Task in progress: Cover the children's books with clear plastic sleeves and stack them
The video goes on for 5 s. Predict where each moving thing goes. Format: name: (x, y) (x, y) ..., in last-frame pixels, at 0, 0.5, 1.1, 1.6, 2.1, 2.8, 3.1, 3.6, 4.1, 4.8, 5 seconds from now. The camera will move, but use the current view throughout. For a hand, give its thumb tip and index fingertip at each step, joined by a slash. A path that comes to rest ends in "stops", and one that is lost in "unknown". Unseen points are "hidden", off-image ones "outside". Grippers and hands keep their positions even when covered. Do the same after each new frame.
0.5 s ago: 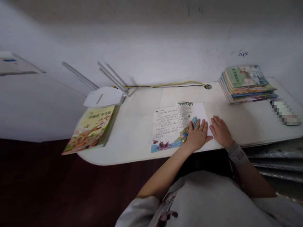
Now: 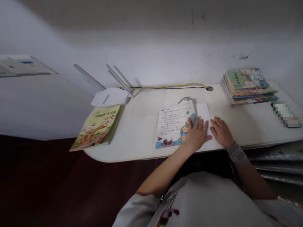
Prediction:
blue children's picture book: (183, 125) (185, 125) (187, 124) (188, 124) (193, 123) (196, 123) (195, 123) (196, 123) (196, 123) (212, 119) (213, 123)
clear plastic book sleeve: (208, 124) (207, 126) (205, 124) (204, 124) (203, 123) (199, 123) (196, 124) (196, 123) (195, 124) (196, 119) (195, 123)
left hand: (210, 136)/(207, 122) (194, 130)/(189, 117) (196, 130)/(196, 118) unknown
right hand: (211, 128)/(210, 121) (211, 128)/(210, 120) (211, 130)/(208, 119) (211, 130)/(208, 119) (211, 130)/(208, 119) (212, 129)/(209, 118) (200, 131)/(196, 123) (198, 132)/(194, 124) (198, 132)/(194, 126) (229, 107)/(215, 106) (224, 119)/(220, 113)

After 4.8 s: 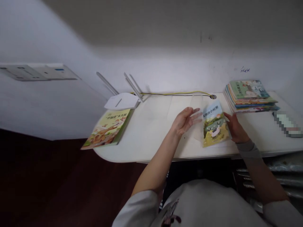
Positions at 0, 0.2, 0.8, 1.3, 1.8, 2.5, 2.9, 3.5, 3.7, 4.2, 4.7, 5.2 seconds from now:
blue children's picture book: (215, 124) (217, 129) (218, 129) (215, 128) (213, 129) (211, 129) (212, 129) stops
clear plastic book sleeve: (201, 123) (199, 127) (201, 130) (200, 130) (199, 130) (198, 130) stops
left hand: (193, 107)/(193, 112) (173, 121)/(171, 125) (207, 134)/(205, 127) (208, 136)/(205, 127) (189, 132)/(185, 124) (193, 135)/(187, 125) (194, 135)/(186, 124) (194, 135)/(186, 124) (194, 135)/(186, 124) (172, 122)/(174, 118) (176, 123)/(184, 118) (180, 120)/(185, 116)
right hand: (231, 114)/(218, 112) (226, 125)/(223, 120) (233, 125)/(229, 122) (211, 124)/(208, 111) (196, 129)/(194, 122) (194, 119)/(195, 109) (194, 120)/(195, 113) (195, 121)/(197, 117) stops

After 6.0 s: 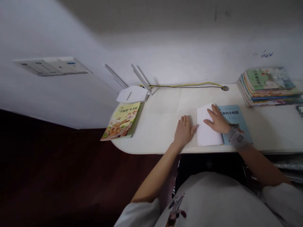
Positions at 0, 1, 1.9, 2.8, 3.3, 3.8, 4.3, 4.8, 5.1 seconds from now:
blue children's picture book: (222, 125) (219, 126) (216, 125) (215, 127) (217, 127) (221, 126) (221, 125) (216, 131) (217, 130)
clear plastic book sleeve: (210, 127) (211, 127) (215, 126) (215, 127) (207, 122) (224, 125) (224, 124) (217, 129) (217, 127)
left hand: (196, 126)/(188, 117) (197, 127)/(189, 117) (221, 137)/(209, 121) (178, 126)/(175, 126) (193, 140)/(198, 125) (226, 132)/(224, 114) (217, 113)/(208, 100) (197, 123)/(195, 119) (198, 116)/(194, 115)
right hand: (204, 121)/(207, 110) (202, 121)/(204, 112) (210, 123)/(209, 111) (207, 127)/(207, 114) (211, 134)/(205, 130) unknown

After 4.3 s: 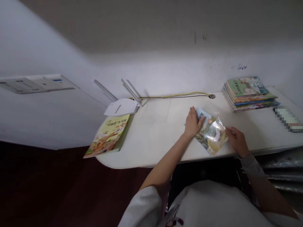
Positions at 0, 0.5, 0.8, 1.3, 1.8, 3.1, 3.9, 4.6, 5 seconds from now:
blue children's picture book: (209, 131) (206, 137) (207, 136) (205, 135) (206, 135) (204, 133) stops
clear plastic book sleeve: (212, 129) (206, 135) (206, 134) (205, 134) (206, 134) (204, 133) stops
left hand: (205, 120)/(196, 109) (187, 131)/(186, 128) (188, 124)/(184, 124) (206, 132)/(201, 123) (188, 125)/(185, 125) (208, 133)/(202, 122) (188, 128)/(184, 123) (188, 123)/(185, 124) (188, 120)/(184, 126)
right hand: (225, 131)/(223, 129) (219, 123)/(216, 122) (218, 119)/(220, 115) (208, 130)/(207, 123) (222, 119)/(223, 121) (208, 121)/(205, 115) (210, 127)/(210, 120) (217, 119)/(214, 115) (216, 115)/(216, 118)

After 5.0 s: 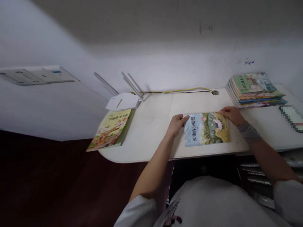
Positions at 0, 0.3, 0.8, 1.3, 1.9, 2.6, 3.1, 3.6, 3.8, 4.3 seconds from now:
blue children's picture book: (207, 129) (206, 130) (207, 130) (207, 130) (207, 131) (207, 129) (233, 84) (252, 80) (252, 80) (254, 81)
clear plastic book sleeve: (207, 129) (206, 130) (207, 130) (207, 130) (207, 131) (207, 129) (233, 84) (252, 80) (252, 80) (254, 81)
left hand: (190, 116)/(186, 122) (191, 119)/(187, 115) (208, 123)/(206, 116) (205, 123)/(203, 116) (193, 115)/(189, 118) (190, 126)/(189, 128) (211, 86)/(210, 88) (236, 79)/(236, 79) (236, 81)/(233, 77) (201, 91)/(202, 88)
right hand: (219, 112)/(220, 115) (216, 115)/(217, 117) (214, 116)/(213, 113) (211, 125)/(211, 115) (212, 125)/(212, 116) (213, 124)/(212, 115) (226, 121)/(224, 115) stops

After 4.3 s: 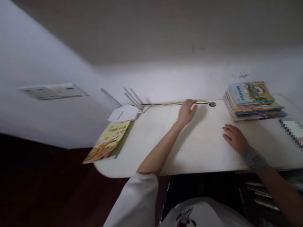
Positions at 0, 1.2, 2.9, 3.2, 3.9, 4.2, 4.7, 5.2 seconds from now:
yellow-green children's picture book: (109, 141) (109, 141) (94, 143) (123, 142) (179, 141) (178, 142) (180, 141) (183, 139)
clear plastic book sleeve: (171, 118) (184, 142) (195, 140) stops
left hand: (195, 105)/(196, 102) (209, 163)/(209, 148) (92, 148)/(90, 148) unknown
right hand: (224, 135)/(222, 129) (228, 126)/(227, 120) (202, 153)/(201, 143) (205, 152)/(203, 142) (202, 153)/(202, 143) (189, 160)/(188, 147) (201, 153)/(200, 141) (214, 149)/(214, 138)

